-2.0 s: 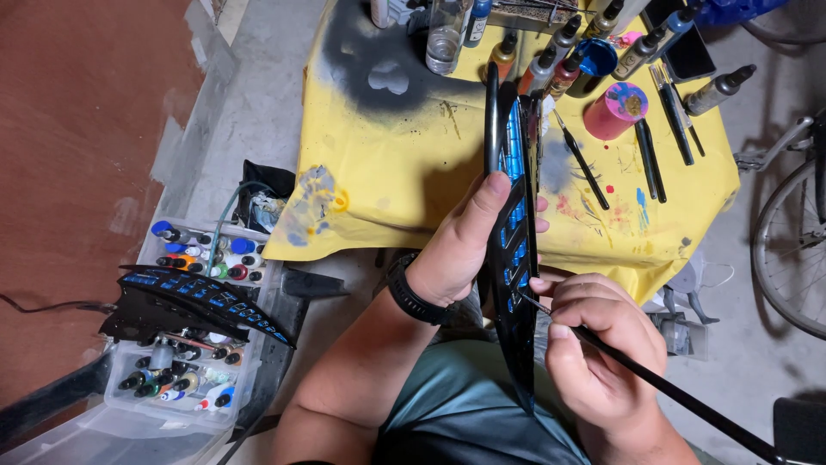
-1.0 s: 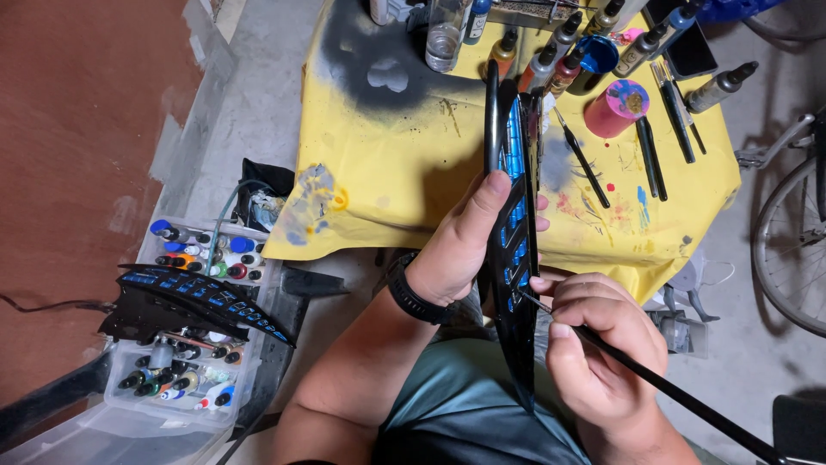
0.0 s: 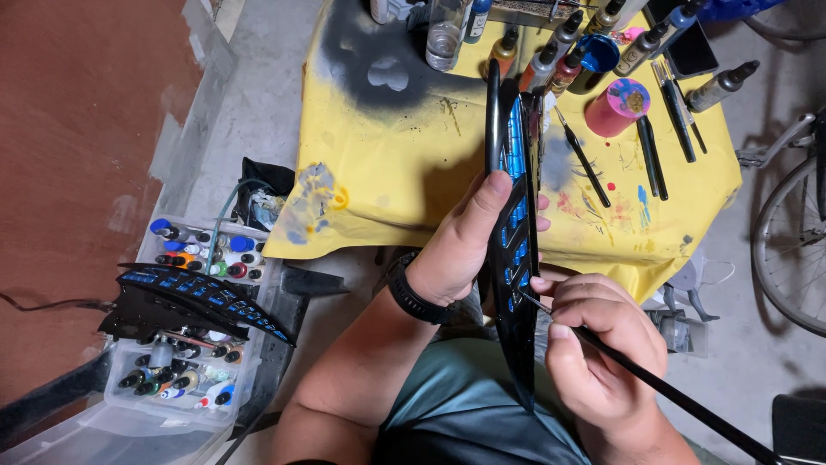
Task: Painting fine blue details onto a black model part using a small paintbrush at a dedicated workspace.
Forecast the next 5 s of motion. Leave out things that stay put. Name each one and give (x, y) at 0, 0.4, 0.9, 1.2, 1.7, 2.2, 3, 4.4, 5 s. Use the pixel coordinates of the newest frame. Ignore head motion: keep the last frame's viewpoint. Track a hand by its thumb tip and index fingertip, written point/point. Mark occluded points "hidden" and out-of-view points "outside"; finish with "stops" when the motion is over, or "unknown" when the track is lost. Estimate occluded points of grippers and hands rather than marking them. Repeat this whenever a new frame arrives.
black model part with blue details: (511, 239) (511, 239) (512, 239) (512, 239) (512, 239) (510, 238) (518, 236) (539, 254) (539, 254)
long black fine paintbrush: (650, 378) (651, 377) (649, 377) (650, 378) (650, 376) (662, 366) (687, 279) (675, 300) (674, 298)
left hand: (501, 173)/(533, 180) (500, 173)/(532, 183) (499, 174)/(532, 184) (499, 175)/(533, 184) (499, 173)/(534, 191) (485, 165)/(545, 197) (496, 142)/(577, 197) (545, 164)/(580, 224) (545, 165)/(580, 229)
right hand: (559, 318)/(560, 322) (559, 322)/(562, 324) (557, 321)/(559, 321) (559, 321)/(562, 325) (557, 319)/(560, 321) (565, 314)/(567, 312) (625, 282)/(612, 270) (585, 292)/(580, 299) (584, 289)/(578, 300)

